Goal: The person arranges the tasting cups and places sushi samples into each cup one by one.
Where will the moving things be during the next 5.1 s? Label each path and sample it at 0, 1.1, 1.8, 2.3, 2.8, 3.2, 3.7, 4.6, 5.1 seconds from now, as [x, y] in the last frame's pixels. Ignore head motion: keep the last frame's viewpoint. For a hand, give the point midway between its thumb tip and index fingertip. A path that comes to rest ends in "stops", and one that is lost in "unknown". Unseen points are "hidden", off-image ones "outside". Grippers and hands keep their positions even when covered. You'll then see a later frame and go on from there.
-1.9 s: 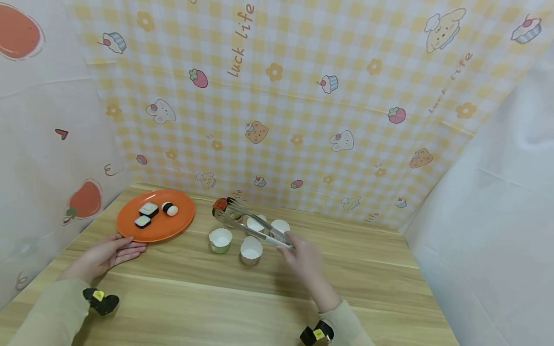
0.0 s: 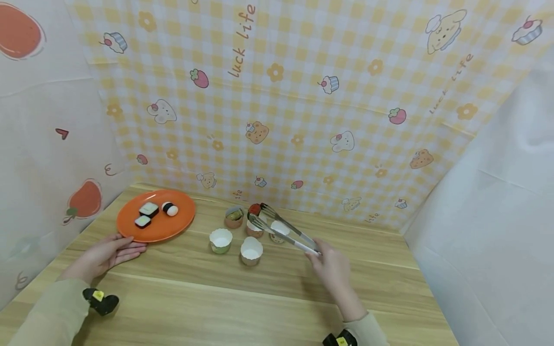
metal tongs with white handle: [285, 232] [286, 235] [287, 235] [287, 235] [288, 234] [286, 234] [283, 231] [268, 225] [258, 224]
red-topped sushi piece: [255, 211] [256, 216] [256, 217] [256, 218] [259, 226] stops
right hand: [306, 248] [308, 251] [308, 252] [308, 252] [307, 250] [306, 250] [303, 249] [288, 242] [278, 240]

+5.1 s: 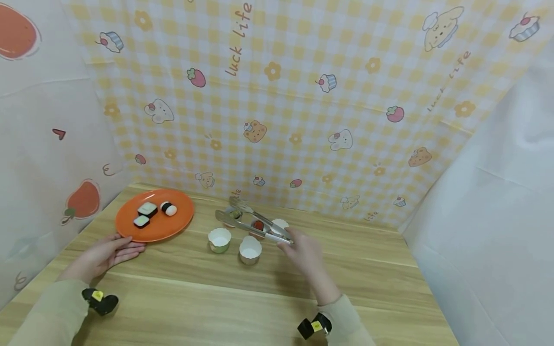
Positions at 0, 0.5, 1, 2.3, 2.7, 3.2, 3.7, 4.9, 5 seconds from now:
metal tongs with white handle: [256, 223] [243, 218] [229, 216] [214, 210] [208, 211] [203, 213] [198, 213] [190, 214] [190, 214]
right hand: [277, 239] [265, 235] [252, 230] [233, 221] [227, 222] [221, 225] [214, 231] [206, 233] [206, 232]

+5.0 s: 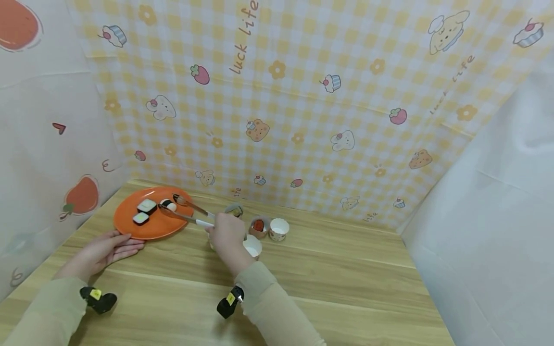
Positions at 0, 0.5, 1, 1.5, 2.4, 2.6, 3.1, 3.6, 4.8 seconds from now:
metal tongs with white handle: [191, 212] [192, 214] [192, 215] [192, 215] [193, 214] [193, 214] [194, 214] [196, 215] [204, 220]
right hand: [207, 231] [207, 230] [207, 232] [209, 231] [212, 232] [212, 232] [213, 232] [214, 232] [224, 234]

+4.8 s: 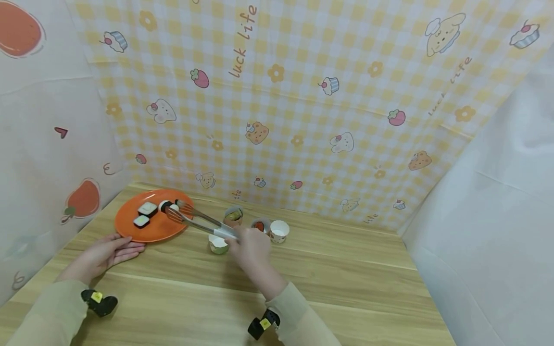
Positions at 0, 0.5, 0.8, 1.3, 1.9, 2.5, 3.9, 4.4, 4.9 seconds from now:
metal tongs with white handle: [204, 222] [211, 225] [217, 226] [227, 224] [239, 225] [254, 227] [296, 234] [305, 239] [312, 244]
white nigiri sushi with black band: [169, 208] [173, 209] [178, 209] [190, 207] [202, 207] [217, 207] [261, 206] [271, 210] [278, 215]
right hand: [223, 236] [230, 239] [235, 240] [247, 240] [261, 243] [274, 247] [315, 255] [323, 259] [330, 264]

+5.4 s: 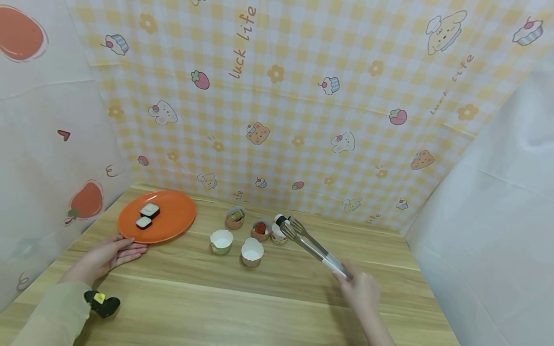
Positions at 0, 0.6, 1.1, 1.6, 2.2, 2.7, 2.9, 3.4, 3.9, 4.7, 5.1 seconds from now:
metal tongs with white handle: [316, 249] [317, 251] [316, 251] [314, 250] [312, 248] [308, 249] [307, 248] [304, 245] [299, 240] [285, 232] [276, 227]
right hand: [334, 269] [337, 272] [334, 272] [332, 271] [331, 271] [326, 269] [325, 269] [323, 266] [317, 261] [305, 250] [295, 244]

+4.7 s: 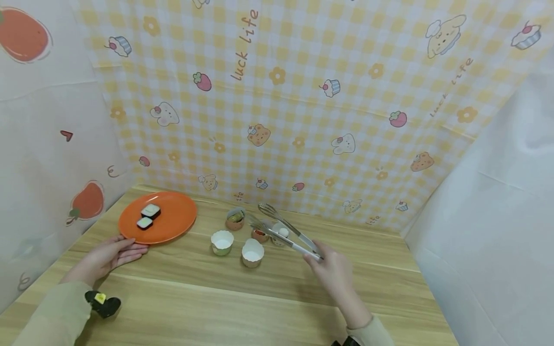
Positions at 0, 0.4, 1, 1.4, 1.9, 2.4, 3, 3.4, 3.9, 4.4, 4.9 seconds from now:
metal tongs with white handle: [286, 233] [276, 227] [263, 218] [252, 215] [236, 214] [225, 213] [211, 212] [205, 210] [199, 213] [186, 214] [183, 214]
right hand: [305, 251] [295, 245] [281, 237] [271, 232] [253, 232] [245, 229] [231, 226] [223, 227] [216, 231] [206, 226] [204, 229]

